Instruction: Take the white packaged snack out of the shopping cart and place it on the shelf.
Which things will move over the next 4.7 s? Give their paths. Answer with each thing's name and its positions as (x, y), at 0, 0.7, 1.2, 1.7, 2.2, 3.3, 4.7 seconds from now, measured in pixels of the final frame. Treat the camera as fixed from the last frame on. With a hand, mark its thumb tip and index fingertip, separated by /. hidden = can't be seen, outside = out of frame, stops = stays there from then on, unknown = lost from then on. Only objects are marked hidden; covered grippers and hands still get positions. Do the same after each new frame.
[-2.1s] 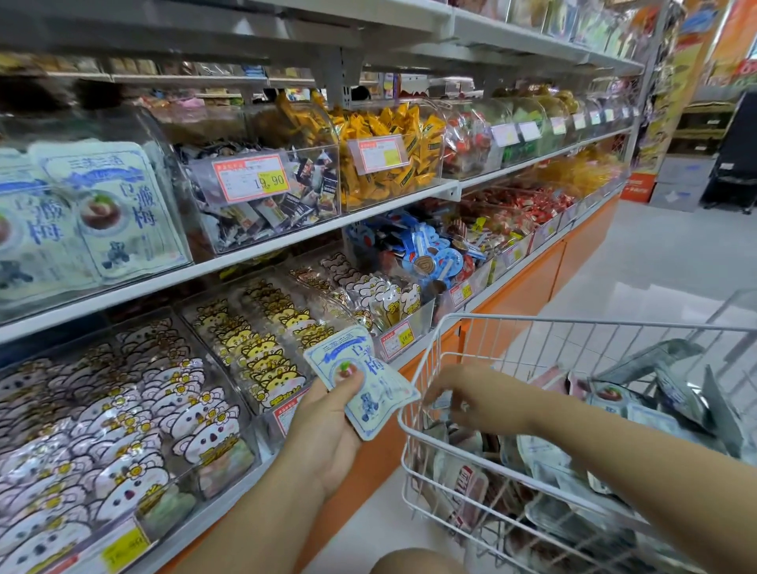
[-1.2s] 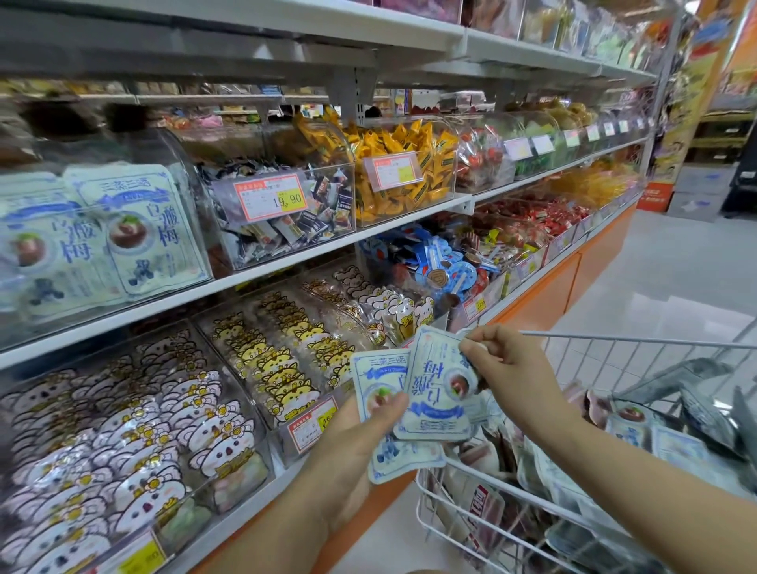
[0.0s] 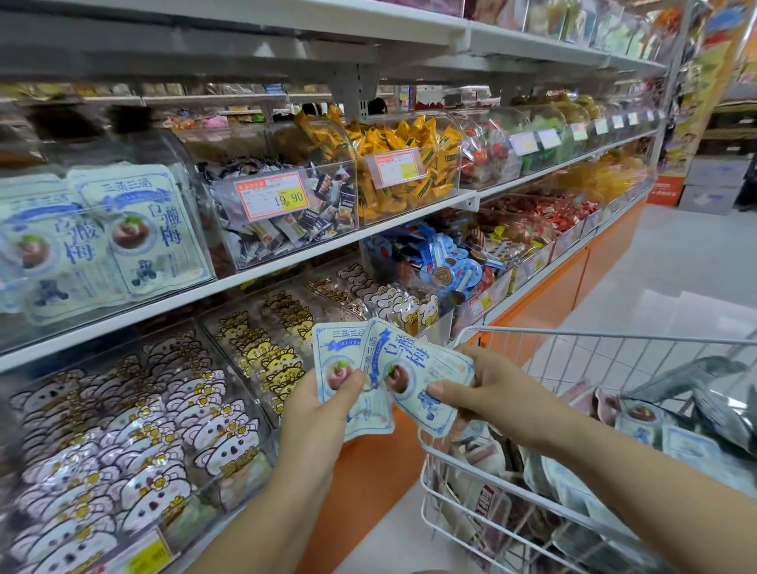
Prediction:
white and blue plum snack packet: (349, 379) (375, 378) (391, 358) hidden hidden hidden hidden
white and blue plum snack packet: (416, 376) (444, 430) (425, 407) (412, 395) (389, 388) (265, 471) hidden
white and blue plum snack packet: hidden hidden hidden hidden (474, 410) (281, 398) outside
left hand: (362, 378)/(361, 363) (378, 382)/(385, 370) (439, 406)/(422, 373) (418, 387)/(414, 366) (393, 376)/(391, 359) (217, 377)/(268, 396) outside
right hand: (428, 388)/(430, 372) (427, 400)/(436, 400) (415, 385)/(421, 381) (427, 364)/(420, 367) (505, 429)/(483, 404) (320, 408)/(319, 390) outside

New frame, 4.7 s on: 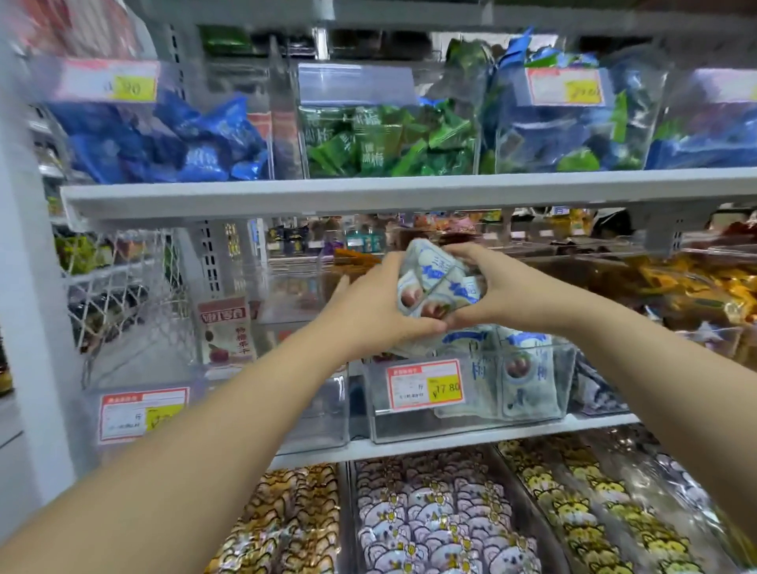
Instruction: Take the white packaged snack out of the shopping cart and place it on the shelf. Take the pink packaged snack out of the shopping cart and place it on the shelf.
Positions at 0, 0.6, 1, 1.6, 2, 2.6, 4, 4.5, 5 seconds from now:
white and blue plum snack packet: (435, 286) (404, 330) (402, 330) (402, 332) (398, 333) (405, 331) hidden hidden hidden
left hand: (447, 324)/(415, 264) (404, 355)/(387, 291) (405, 351)/(386, 329) (404, 358)/(372, 349) (382, 357)/(364, 337) (401, 335)/(391, 315) outside outside outside
right hand: (443, 329)/(437, 254) (413, 361)/(398, 302) (402, 362)/(396, 299) (415, 364)/(427, 344) (407, 365)/(432, 342) (414, 341)/(424, 328) outside outside outside

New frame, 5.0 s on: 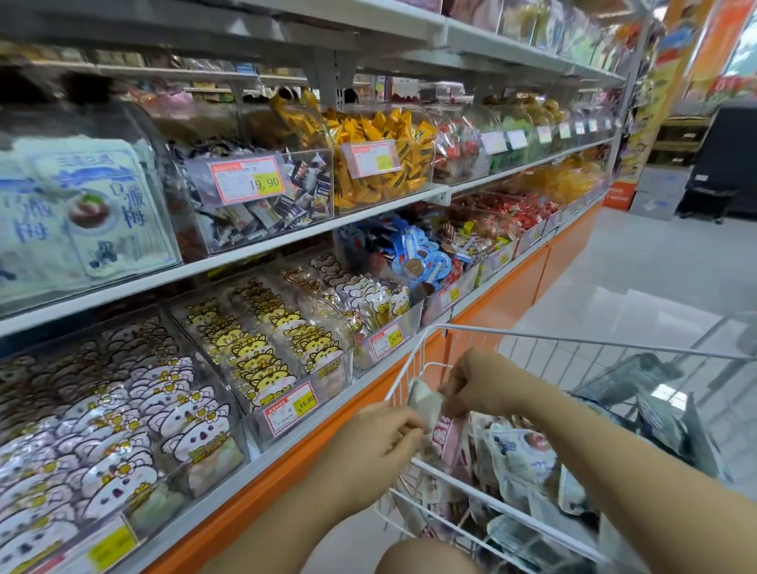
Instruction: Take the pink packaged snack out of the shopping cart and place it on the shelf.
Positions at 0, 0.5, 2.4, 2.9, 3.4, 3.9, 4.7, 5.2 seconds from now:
bunch of pink bayberry snack packets: (435, 420) (377, 386) (353, 403) (336, 404) (288, 399) outside hidden hidden
pink bayberry snack packet: hidden hidden hidden (431, 452) (326, 308) outside hidden hidden
left hand: (420, 425)/(433, 433) (367, 430)/(348, 330) (355, 407)/(343, 374) (337, 409)/(328, 379) (279, 395)/(291, 377) outside/(3, 426) unknown
right hand: (446, 415)/(455, 413) (375, 346)/(371, 352) (424, 471)/(446, 474) (437, 450)/(447, 455) (367, 296)/(375, 310) (18, 384)/(55, 379) unknown

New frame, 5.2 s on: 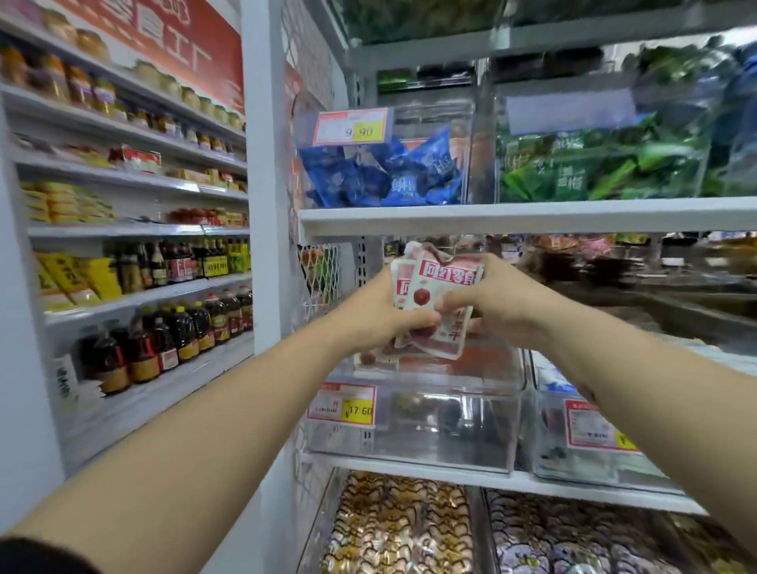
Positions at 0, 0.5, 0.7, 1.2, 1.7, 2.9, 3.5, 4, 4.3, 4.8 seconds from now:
bunch of pink bayberry snack packets: (405, 290) (436, 336) (441, 348) hidden hidden hidden hidden hidden hidden hidden
pink bayberry snack packet: (441, 304) (456, 313) (456, 326) (459, 344) stops
left hand: (438, 322)/(436, 284) (459, 327)/(449, 329) (459, 339)/(448, 333) (457, 362)/(448, 364) (459, 353)/(453, 351) (571, 401)/(588, 353) outside outside outside outside
right hand: (431, 326)/(434, 289) (457, 321)/(463, 300) (469, 329)/(469, 310) (470, 325)/(475, 311) (477, 309)/(476, 310) (615, 383)/(589, 371) unknown

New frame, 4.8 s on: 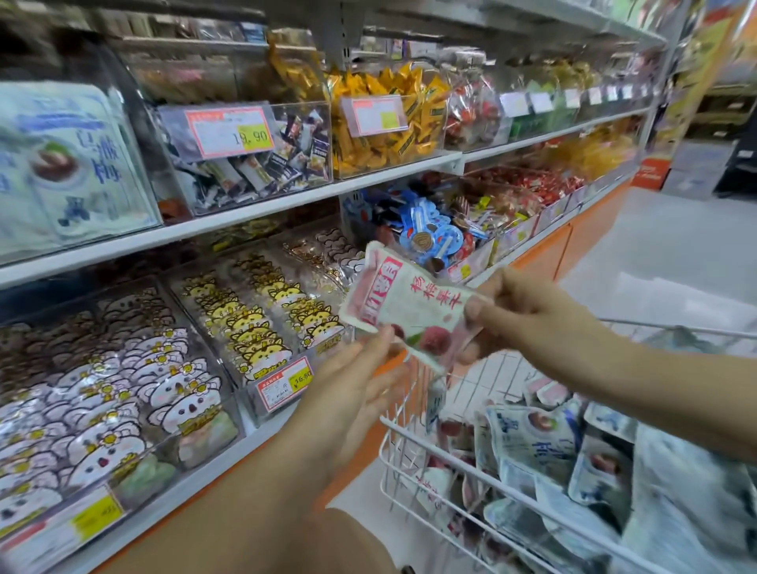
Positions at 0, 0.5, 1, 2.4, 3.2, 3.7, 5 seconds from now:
pink bayberry snack packet: (412, 308) (393, 367) (385, 375) outside hidden hidden outside
pink bayberry snack packet: hidden (540, 391) (540, 374) outside outside hidden outside
left hand: (392, 334)/(394, 335) (401, 353)/(406, 351) (387, 378)/(391, 365) outside outside unknown
right hand: (464, 305)/(480, 316) (557, 390)/(527, 370) (530, 342)/(535, 343) outside outside unknown

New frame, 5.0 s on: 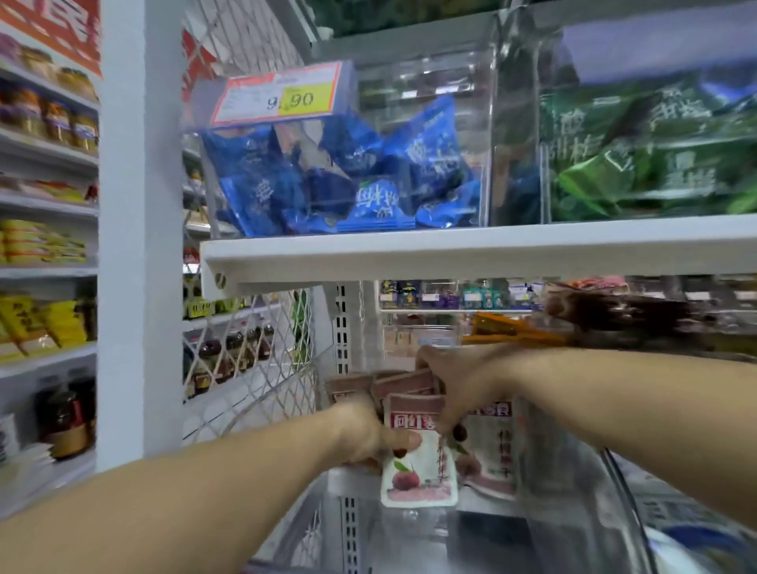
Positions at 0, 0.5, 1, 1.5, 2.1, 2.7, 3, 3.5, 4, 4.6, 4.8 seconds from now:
pink bayberry snack packet: (419, 450) (422, 439) (425, 437) (411, 427) (412, 432) (412, 435) (416, 445) outside hidden hidden hidden
left hand: (423, 448)/(407, 438) (409, 431)/(406, 421) (438, 456)/(389, 381) (425, 438)/(375, 385) (387, 469)/(373, 449) (391, 476)/(384, 440) (411, 463)/(399, 422) unknown
right hand: (437, 438)/(418, 378) (445, 431)/(422, 367) (482, 449)/(468, 431) (491, 455)/(456, 431) (464, 457)/(410, 415) (468, 449)/(412, 396) (466, 438)/(421, 388) unknown

